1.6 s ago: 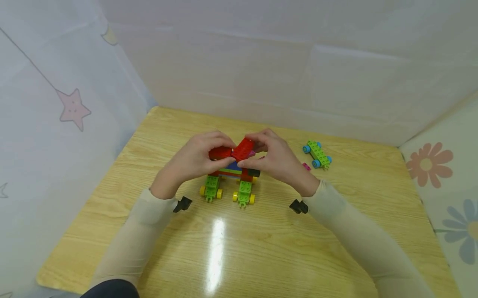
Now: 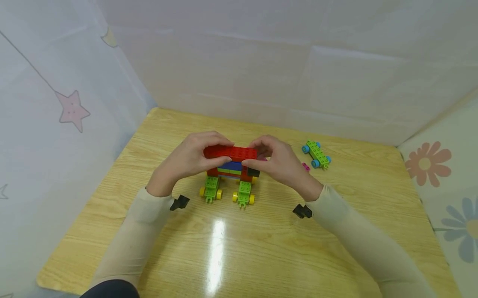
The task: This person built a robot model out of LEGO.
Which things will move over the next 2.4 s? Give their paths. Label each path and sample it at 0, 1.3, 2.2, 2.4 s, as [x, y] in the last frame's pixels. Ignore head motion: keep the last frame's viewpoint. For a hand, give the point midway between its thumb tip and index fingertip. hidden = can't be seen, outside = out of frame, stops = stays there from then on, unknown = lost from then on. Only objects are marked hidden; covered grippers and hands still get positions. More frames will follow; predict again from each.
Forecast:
multicolored LEGO robot model on wheels: [229, 174] [229, 173] [244, 173] [254, 174]
red 2x4 LEGO brick: [218, 152] [218, 152] [235, 153] [245, 153]
red 2x4 LEGO brick: [244, 154] [245, 154] [261, 155] [271, 156]
left hand: [225, 155] [224, 157] [220, 153] [215, 148]
right hand: [239, 156] [228, 155] [247, 159] [257, 160]

